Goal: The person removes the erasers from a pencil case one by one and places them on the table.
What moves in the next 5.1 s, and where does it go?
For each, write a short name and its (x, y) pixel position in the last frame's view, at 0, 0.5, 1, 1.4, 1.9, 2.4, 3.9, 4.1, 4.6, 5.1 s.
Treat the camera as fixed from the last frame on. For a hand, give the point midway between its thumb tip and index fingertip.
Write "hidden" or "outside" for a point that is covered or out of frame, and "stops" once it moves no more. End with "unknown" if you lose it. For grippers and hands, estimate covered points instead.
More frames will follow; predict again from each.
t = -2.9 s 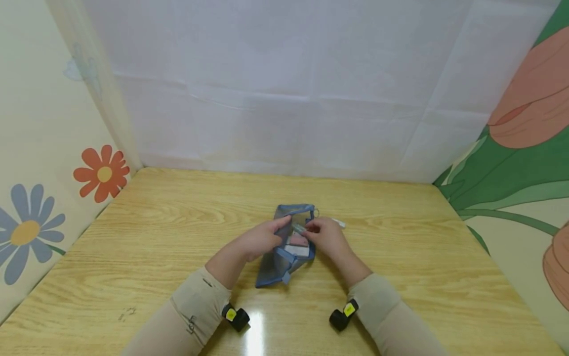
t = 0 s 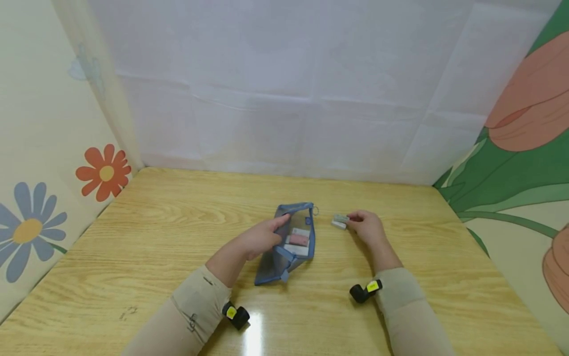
pink eraser: (299, 239) (299, 239) (299, 239) (299, 239) (299, 239) (299, 239) (299, 238) (300, 238) (302, 234) (315, 222)
right hand: (338, 218) (339, 219) (341, 217) (340, 214) (325, 212) (307, 221) (294, 240) (294, 240) (297, 235) (308, 223)

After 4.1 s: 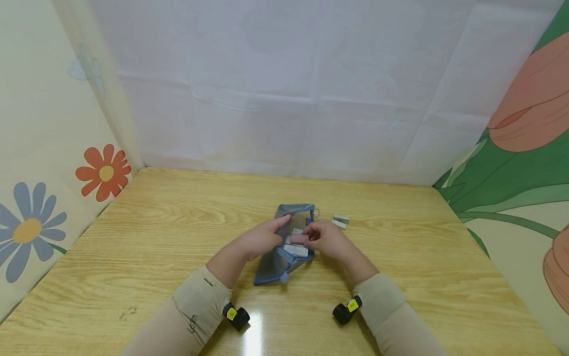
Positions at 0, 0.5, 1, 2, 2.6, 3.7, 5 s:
pink eraser: (300, 238) (302, 235) (315, 222) (344, 212) (357, 213) (358, 220) (357, 221)
right hand: (293, 240) (297, 236) (308, 224) (337, 213) (351, 215) (352, 220) (346, 212)

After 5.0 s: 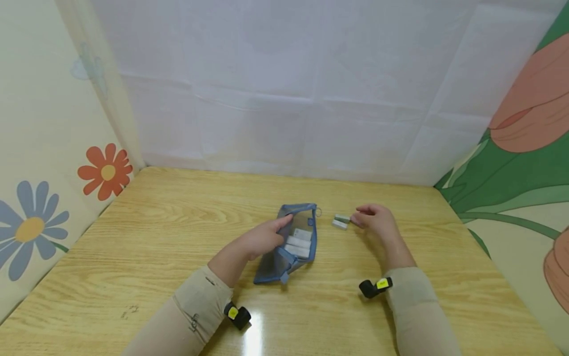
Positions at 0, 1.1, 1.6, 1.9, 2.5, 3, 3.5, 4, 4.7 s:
right hand: (347, 212) (303, 221) (292, 231) (292, 233) (297, 236) stops

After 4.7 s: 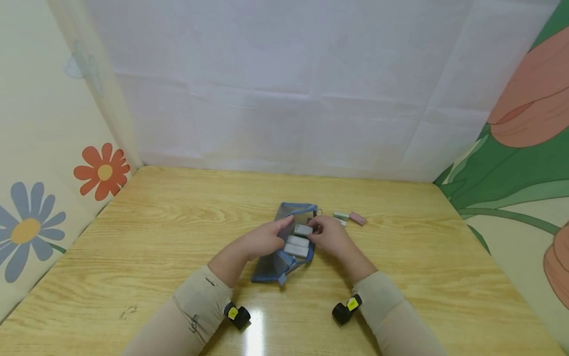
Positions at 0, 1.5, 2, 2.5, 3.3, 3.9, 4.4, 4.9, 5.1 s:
small pale gray eraser: (303, 229) (331, 217) (335, 223) (335, 226) stops
right hand: (298, 232) (327, 222) (332, 226) (331, 228) (336, 213) (316, 217) (302, 232) (297, 241) (296, 243)

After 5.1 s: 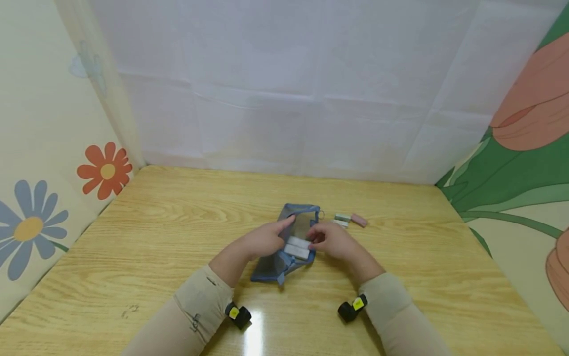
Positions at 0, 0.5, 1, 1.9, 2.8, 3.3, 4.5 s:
long white eraser: (299, 242) (300, 241) (300, 240) (305, 236) (333, 222) (352, 222) (356, 234)
right hand: (298, 244) (298, 242) (297, 241) (306, 235) (333, 224) (350, 225) (357, 232)

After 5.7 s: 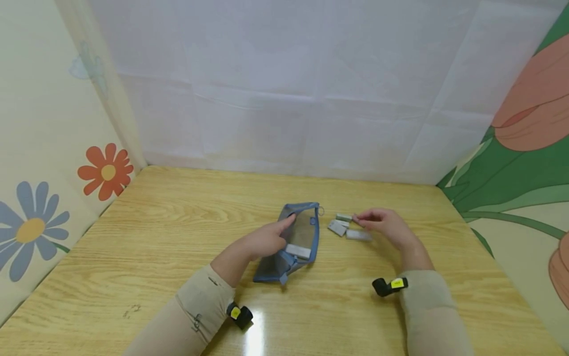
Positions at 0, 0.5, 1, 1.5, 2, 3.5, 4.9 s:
long white eraser: (299, 251) (299, 251) (299, 251) (299, 251) (298, 251) (313, 232) (359, 219)
right hand: (348, 220) (330, 220) (311, 229) (299, 245) (295, 254) (314, 233) (358, 223)

